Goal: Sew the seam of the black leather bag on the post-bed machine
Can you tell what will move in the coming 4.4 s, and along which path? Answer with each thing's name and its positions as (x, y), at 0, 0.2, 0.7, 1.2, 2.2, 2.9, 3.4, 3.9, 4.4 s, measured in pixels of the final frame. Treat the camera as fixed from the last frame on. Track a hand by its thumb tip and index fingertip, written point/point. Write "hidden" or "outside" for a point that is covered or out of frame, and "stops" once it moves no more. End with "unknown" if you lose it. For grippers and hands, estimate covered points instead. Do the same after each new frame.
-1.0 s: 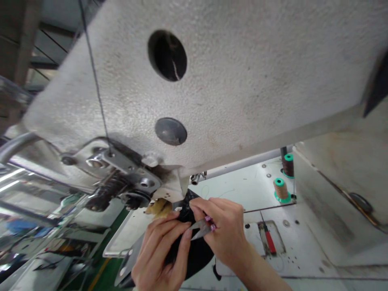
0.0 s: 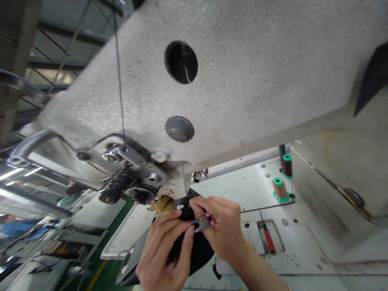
left hand: (187, 230)/(192, 227) (187, 231)/(192, 228) (187, 231)/(193, 229) (188, 232)/(192, 230) (187, 232)/(191, 229) (189, 232)/(191, 230) (188, 232)/(192, 229) (187, 231)/(191, 229) (187, 234)/(192, 235)

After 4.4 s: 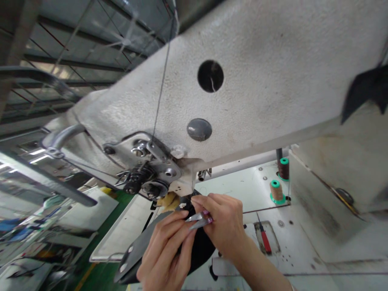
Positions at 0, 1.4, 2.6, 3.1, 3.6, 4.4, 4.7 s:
black leather bag: (195, 253) (148, 249) stops
purple-handled thread snips: (203, 219) (213, 212) (215, 213) (217, 213) (227, 217) (221, 261) (232, 255)
left hand: (189, 231)/(196, 231) (188, 201)/(193, 197) (186, 203)/(191, 198) (188, 201)/(193, 196) (180, 197)/(182, 195) (171, 251)/(176, 256) (198, 256)/(212, 244)
right hand: (199, 205)/(192, 204) (200, 202)/(198, 201) (200, 204)/(198, 201) (202, 204)/(200, 202) (202, 208)/(209, 205) (190, 250)/(198, 246) (199, 240)/(208, 238)

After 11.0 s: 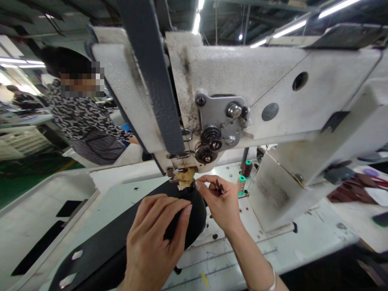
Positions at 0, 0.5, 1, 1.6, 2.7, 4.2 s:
left hand: (185, 210)/(191, 208) (185, 211)/(190, 208) (185, 210)/(190, 209) (180, 213)/(188, 205) (186, 187)/(188, 183) (187, 185)/(190, 183)

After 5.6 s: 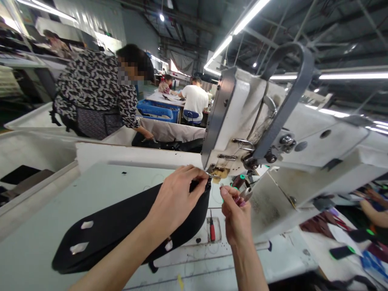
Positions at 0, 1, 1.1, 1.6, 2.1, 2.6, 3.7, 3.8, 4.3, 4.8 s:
black leather bag: (133, 221) (131, 228) (132, 225) (135, 221) (133, 222) (134, 221) (131, 220) (128, 220) (129, 221) (142, 227)
purple-handled thread snips: (240, 202) (227, 195) (227, 193) (228, 195) (228, 195) (226, 193) (233, 198) (231, 207) (209, 206) hidden
left hand: (205, 181)/(207, 183) (200, 196)/(202, 189) (199, 196)/(202, 188) (199, 196)/(201, 188) (198, 197)/(201, 188) (198, 198)/(201, 188) (199, 199)/(203, 190) (201, 206)/(206, 199) (199, 218)/(205, 217) (185, 172)/(192, 180)
right hand: (224, 189)/(223, 190) (211, 180)/(211, 183) (211, 180)/(210, 183) (212, 183)/(213, 184) (212, 182)/(212, 184) (212, 185)/(210, 187) (217, 189)/(217, 191) (214, 198)/(216, 200) (193, 220)/(194, 210) (212, 191)/(215, 186)

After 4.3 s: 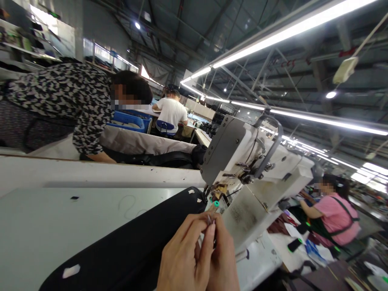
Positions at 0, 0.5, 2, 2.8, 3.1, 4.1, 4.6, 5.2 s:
black leather bag: (129, 252) (140, 258) (136, 262) (138, 264) (138, 264) (139, 267) stops
left hand: (209, 230)/(212, 229) (191, 190)/(192, 197) (200, 192)/(202, 196) (198, 192)/(201, 195) (199, 193)/(201, 195) (198, 194)/(199, 199) stops
right hand: (197, 236)/(197, 226) (210, 206)/(209, 201) (209, 204)/(208, 197) (208, 203)/(211, 196) (209, 200)/(211, 195) (208, 201)/(209, 197) (208, 201)/(209, 198) (208, 204)/(208, 200)

